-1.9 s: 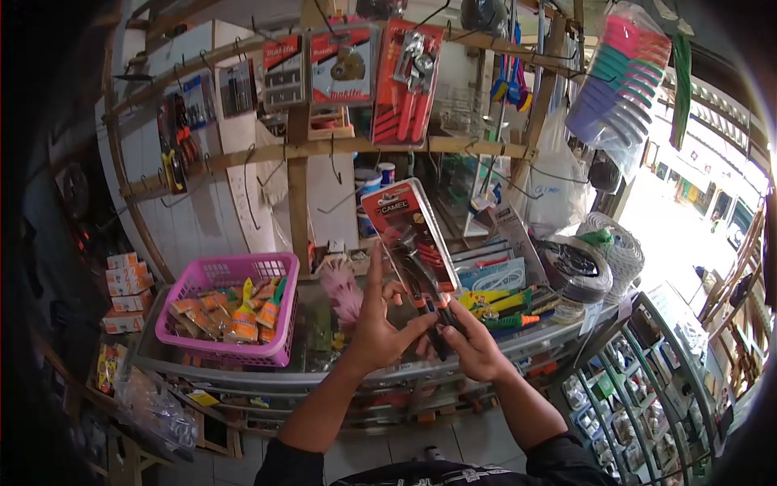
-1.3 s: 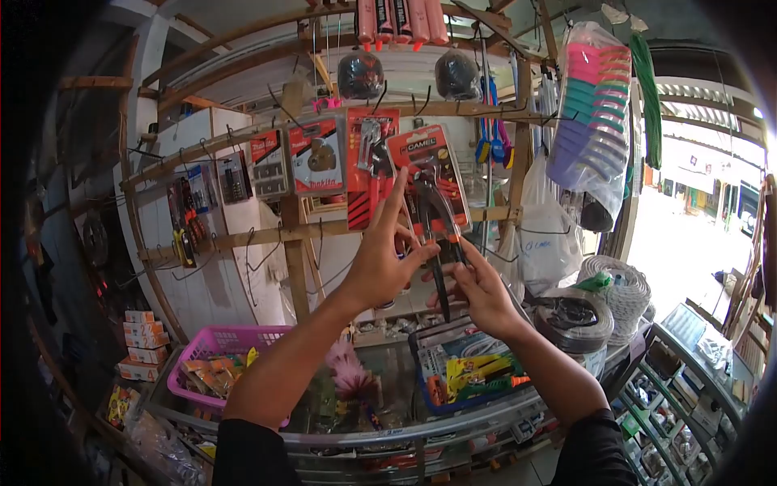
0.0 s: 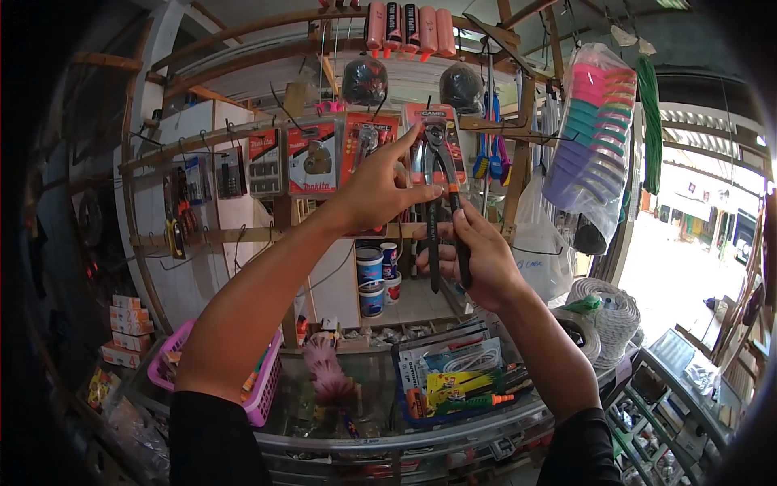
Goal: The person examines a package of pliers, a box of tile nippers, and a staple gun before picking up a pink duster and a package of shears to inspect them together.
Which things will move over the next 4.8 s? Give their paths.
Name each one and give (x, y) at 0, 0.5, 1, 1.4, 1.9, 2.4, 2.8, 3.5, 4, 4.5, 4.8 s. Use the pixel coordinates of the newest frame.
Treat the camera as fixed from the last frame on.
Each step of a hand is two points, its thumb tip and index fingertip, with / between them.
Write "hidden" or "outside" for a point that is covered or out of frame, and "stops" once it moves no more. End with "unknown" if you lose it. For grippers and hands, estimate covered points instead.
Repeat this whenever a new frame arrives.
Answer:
pliers on red card package: (437, 176) (434, 176) (427, 165) (425, 157) (420, 155) (415, 149) (417, 157) (416, 216) stops
left hand: (434, 194)/(416, 125) (432, 201)/(416, 133) (431, 192)/(414, 142) (422, 190)/(411, 143) (426, 191)/(405, 149) (420, 190)/(403, 152) (434, 215)/(427, 172) (489, 307)/(499, 269) (416, 355)/(417, 341) (411, 370)/(410, 357) (413, 378)/(409, 369)
right hand: (460, 208)/(438, 197) (448, 213)/(432, 208) (445, 203)/(462, 172) (440, 204)/(448, 155) (431, 202)/(437, 154) (422, 204)/(432, 155) (437, 219)/(440, 169) (508, 313)/(504, 265) (476, 351)/(466, 333) (449, 348)/(444, 337) (449, 351)/(443, 341)

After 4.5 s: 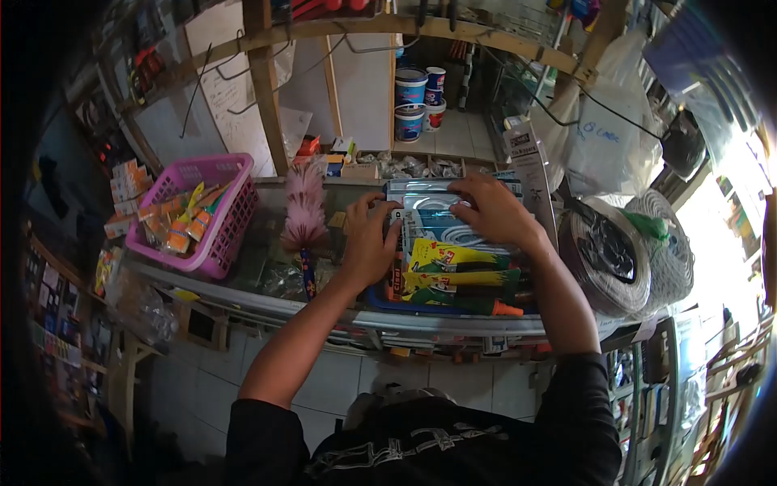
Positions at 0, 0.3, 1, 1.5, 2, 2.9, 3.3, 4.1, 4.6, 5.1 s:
hand riveter in orange package: (396, 279) (396, 279) (397, 273) (399, 270) (450, 259) (432, 243) (412, 231) (375, 213) (332, 224) (279, 265)
left hand: (396, 226)/(398, 207) (396, 240)/(393, 225) (399, 251)/(394, 248) (399, 240)/(396, 239) (396, 226)/(396, 228) (359, 200)/(364, 202) (328, 196)/(334, 200) (289, 200)/(299, 203) (237, 220)/(248, 217) (218, 221)/(227, 211)
right hand: (457, 209)/(455, 189) (455, 214)/(451, 194) (461, 287)/(449, 246) (462, 306)/(455, 244) (469, 313)/(468, 277) (466, 306)/(474, 266) (464, 267)/(476, 217) (423, 259)/(425, 186) (400, 242)/(395, 170) (357, 292)/(358, 219)

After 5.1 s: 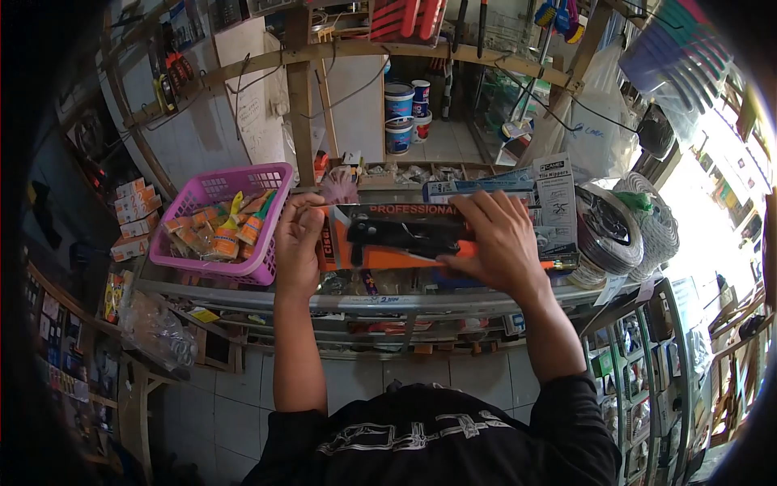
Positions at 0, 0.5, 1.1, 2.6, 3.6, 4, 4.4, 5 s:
hand riveter in orange package: (401, 237) (342, 246) (297, 281) (320, 238) (292, 280) (293, 257) (306, 265) (301, 234)
pink feather duster: (339, 188) (339, 188) (339, 188) (373, 301) (343, 288) (328, 292) (333, 316) (346, 293)
left hand: (318, 209)/(322, 201) (300, 259)/(330, 228) (281, 281)/(307, 257) (301, 261)/(344, 238) (258, 288)/(301, 255) (267, 285)/(306, 257) (267, 279)/(307, 250) (277, 254)/(308, 223)
right hand: (451, 258)/(458, 198) (372, 294)/(406, 244) (363, 272)/(376, 249) (412, 355)/(415, 352) (402, 351)/(409, 336) (393, 352)/(398, 338) (402, 359)/(405, 342) (411, 355)/(414, 345)

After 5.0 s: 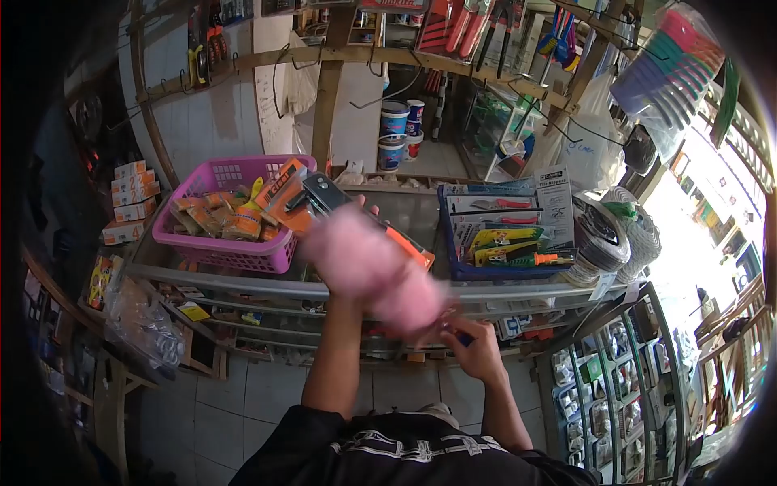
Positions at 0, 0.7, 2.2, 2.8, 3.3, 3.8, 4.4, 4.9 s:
hand riveter in orange package: (340, 213) (342, 237) (368, 286) (371, 268) (394, 245) (349, 234) (349, 252) (374, 280)
pink feather duster: (379, 273) (402, 249) (390, 237) (419, 211) (449, 193) (334, 299) (345, 316) (374, 256)
left hand: (314, 230)/(348, 203) (335, 231)/(369, 220) (352, 279)/(361, 274) (348, 260)/(357, 254) (419, 263)/(377, 228) (321, 244)/(368, 230) (323, 246)/(373, 229) (336, 267)/(373, 253)
right hand: (445, 332)/(446, 322) (447, 319)/(448, 311) (458, 292)/(461, 283) (415, 317)/(416, 309) (423, 299)/(426, 295) (420, 341)/(413, 321) (429, 341)/(425, 326) (446, 308)/(448, 289)

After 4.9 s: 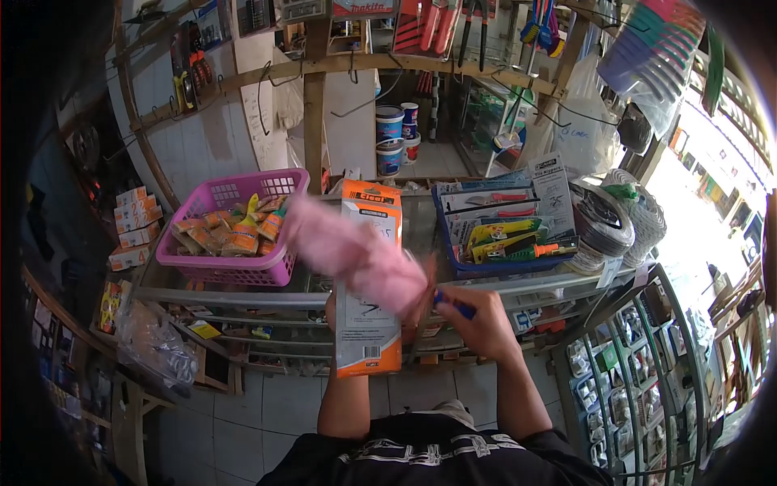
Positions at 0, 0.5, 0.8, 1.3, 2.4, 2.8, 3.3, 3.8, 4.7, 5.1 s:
hand riveter in orange package: (369, 286) (340, 281) (335, 280) (362, 281) (346, 236) (355, 255) (341, 277) (332, 284) (364, 255) (429, 158)
pink feather duster: (364, 261) (386, 211) (366, 245) (384, 235) (346, 274) (335, 255) (375, 215) (377, 220) hidden hidden
left hand: (331, 275)/(366, 258) (305, 273)/(362, 253) (304, 252)/(343, 239) (324, 244)/(344, 232) (339, 264)/(345, 248) (325, 260)/(331, 242) (310, 270)/(325, 257) (305, 279)/(318, 267) (335, 239)/(353, 228) (393, 141)/(413, 131)
right hand: (441, 308)/(443, 288) (446, 283)/(450, 266) (434, 310)/(437, 296) (450, 318)/(450, 305) (421, 312)/(426, 297) (412, 294)/(417, 282) (404, 267)/(409, 265) (389, 272)/(395, 254) (412, 261)/(398, 256) (436, 222)/(467, 164)

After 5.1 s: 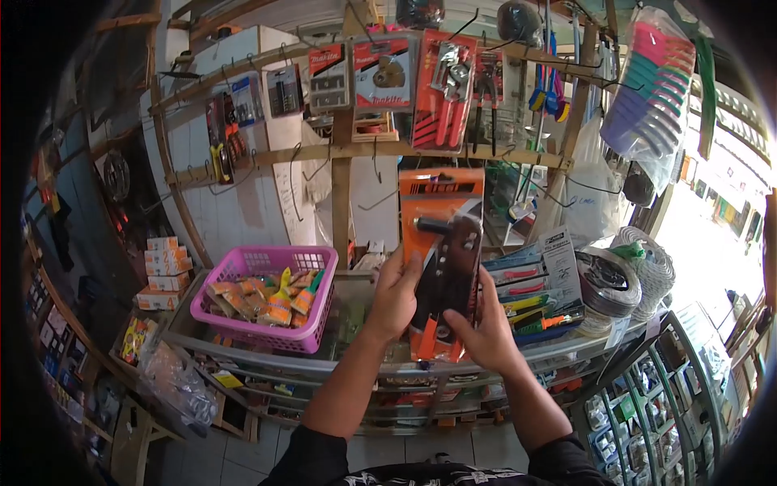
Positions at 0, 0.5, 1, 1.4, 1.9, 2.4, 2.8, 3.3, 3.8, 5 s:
hand riveter in orange package: (442, 265) (484, 122) (476, 97) (474, 108) (445, 106) (447, 104) (453, 103) (457, 106) (457, 127) (457, 127)
left hand: (413, 250)/(429, 237) (461, 78)/(478, 87) (454, 51)/(463, 61) (450, 59)/(456, 71) (431, 68)/(431, 83) (434, 79)/(428, 86) (440, 83)/(428, 91) (442, 123)/(417, 95) (505, 249)/(509, 227) (490, 287)/(489, 294)
right hand: (448, 315)/(474, 263) (499, 147)/(515, 111) (492, 100)/(495, 83) (492, 101)/(482, 98) (454, 114)/(453, 112) (453, 121)/(468, 108) (463, 121)/(479, 102) (472, 136)/(494, 101) (522, 227)/(525, 174) (515, 291)/(510, 278)

